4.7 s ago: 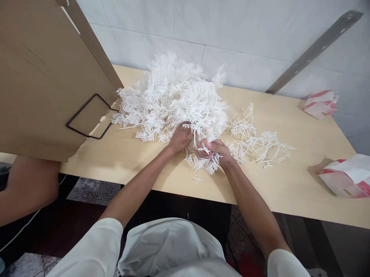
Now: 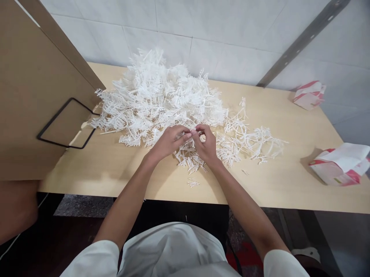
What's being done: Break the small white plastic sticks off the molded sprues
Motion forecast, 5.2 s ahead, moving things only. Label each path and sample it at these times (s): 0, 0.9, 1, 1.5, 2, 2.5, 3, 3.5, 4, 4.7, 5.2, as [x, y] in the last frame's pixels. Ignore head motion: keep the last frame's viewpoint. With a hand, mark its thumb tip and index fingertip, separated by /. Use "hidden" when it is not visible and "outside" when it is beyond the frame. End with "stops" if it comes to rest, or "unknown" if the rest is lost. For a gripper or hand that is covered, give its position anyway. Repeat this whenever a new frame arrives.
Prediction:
left hand: [193, 135]/[193, 136] [182, 125]/[183, 124] [187, 127]/[186, 126] [188, 130]/[187, 136] [191, 134]/[189, 140] [185, 134]/[188, 136] [191, 135]/[192, 135] [185, 136]/[190, 137] [191, 138]/[191, 139] [193, 138]/[192, 139] [189, 131]/[188, 130]
right hand: [193, 132]/[194, 131] [199, 129]/[197, 135] [198, 128]/[195, 131] [187, 134]/[190, 132] [191, 137]/[192, 136] [190, 136]/[189, 133] [193, 136]/[192, 133] [195, 136]/[190, 136] [194, 137]/[192, 138] [198, 137]/[199, 142] [198, 125]/[193, 122]

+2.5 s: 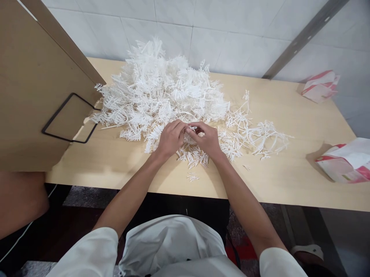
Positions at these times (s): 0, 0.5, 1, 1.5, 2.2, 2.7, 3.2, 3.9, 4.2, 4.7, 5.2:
left hand: [184, 128]/[188, 131] [190, 130]/[191, 130] [184, 131]/[189, 132] [190, 132]/[191, 133] [192, 133]/[191, 134] [188, 125]/[187, 124] [190, 128]/[187, 123] [189, 131]/[191, 129] [190, 131]/[192, 130] [191, 133]/[193, 133] [191, 131]/[193, 130]
right hand: [190, 130]/[188, 128] [193, 131]/[191, 127] [194, 131]/[190, 131] [194, 132]/[192, 132] [197, 131]/[198, 137] [197, 119]/[193, 116] [191, 129]/[191, 128] [193, 133]/[190, 131] [194, 132]/[191, 131] [195, 136]/[193, 135] [194, 133]/[193, 133]

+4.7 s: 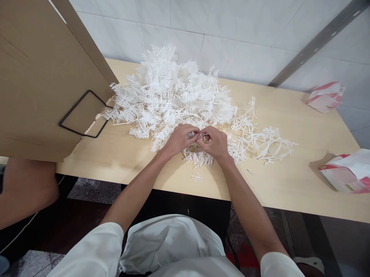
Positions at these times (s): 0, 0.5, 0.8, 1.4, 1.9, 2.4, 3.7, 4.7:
left hand: [198, 134]/[200, 135] [198, 133]/[200, 132] [197, 131]/[198, 132] [198, 133]/[198, 135] [199, 132]/[198, 135] [199, 130]/[198, 133] [196, 132]/[199, 125] [195, 134]/[196, 128]
right hand: [202, 137]/[200, 136] [201, 134]/[200, 134] [201, 134]/[199, 134] [202, 138]/[205, 141] [201, 134]/[200, 136] [206, 133]/[209, 140] [200, 133]/[198, 133] [202, 134]/[199, 135]

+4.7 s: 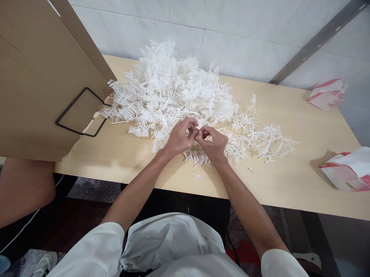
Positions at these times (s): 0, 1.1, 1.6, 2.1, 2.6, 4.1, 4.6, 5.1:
left hand: [195, 133]/[197, 127] [199, 130]/[200, 133] [197, 130]/[197, 131] [200, 134]/[200, 137] [197, 129]/[198, 129] [199, 136]/[197, 141] [198, 129]/[199, 128] [196, 130]/[194, 133]

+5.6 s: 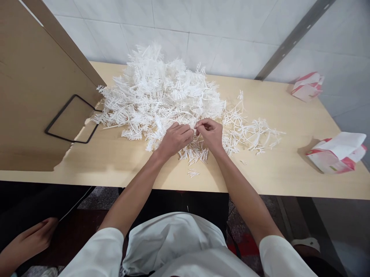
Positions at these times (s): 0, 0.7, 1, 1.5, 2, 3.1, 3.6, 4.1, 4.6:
white plastic sprue with small sticks: [194, 131] [189, 129] [191, 131] [188, 125] [188, 126] [189, 127] [188, 129] [188, 126] [189, 130]
left hand: [191, 132]/[189, 136] [187, 127]/[190, 128] [186, 131]/[193, 132] [187, 122]/[186, 121] [189, 122]/[189, 120] [191, 124]/[190, 123] [189, 122]/[187, 127] [189, 121]/[186, 124] [188, 131]/[191, 131]
right hand: [199, 126]/[196, 127] [191, 128]/[191, 128] [196, 131]/[193, 135] [200, 123]/[198, 128] [190, 124]/[187, 119] [191, 124]/[190, 122] [197, 120]/[195, 128] [191, 122]/[188, 124] [189, 131]/[193, 134]

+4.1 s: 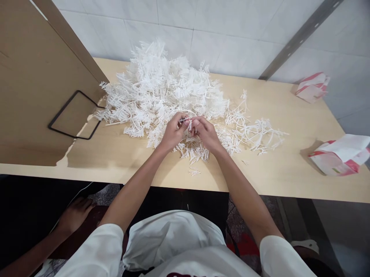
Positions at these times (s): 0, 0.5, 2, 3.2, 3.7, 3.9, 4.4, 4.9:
left hand: [192, 119]/[188, 122] [191, 129]/[193, 129] [194, 122]/[189, 123] [194, 122]/[191, 120] [188, 125]/[189, 128] [187, 128]/[191, 130] [185, 135]/[190, 133] [188, 130]/[190, 130]
right hand: [194, 120]/[191, 122] [191, 129]/[195, 132] [189, 126]/[188, 126] [191, 125]/[190, 128] [193, 130]/[191, 129] [195, 132]/[194, 133] [194, 132]/[197, 134] [199, 130]/[197, 134]

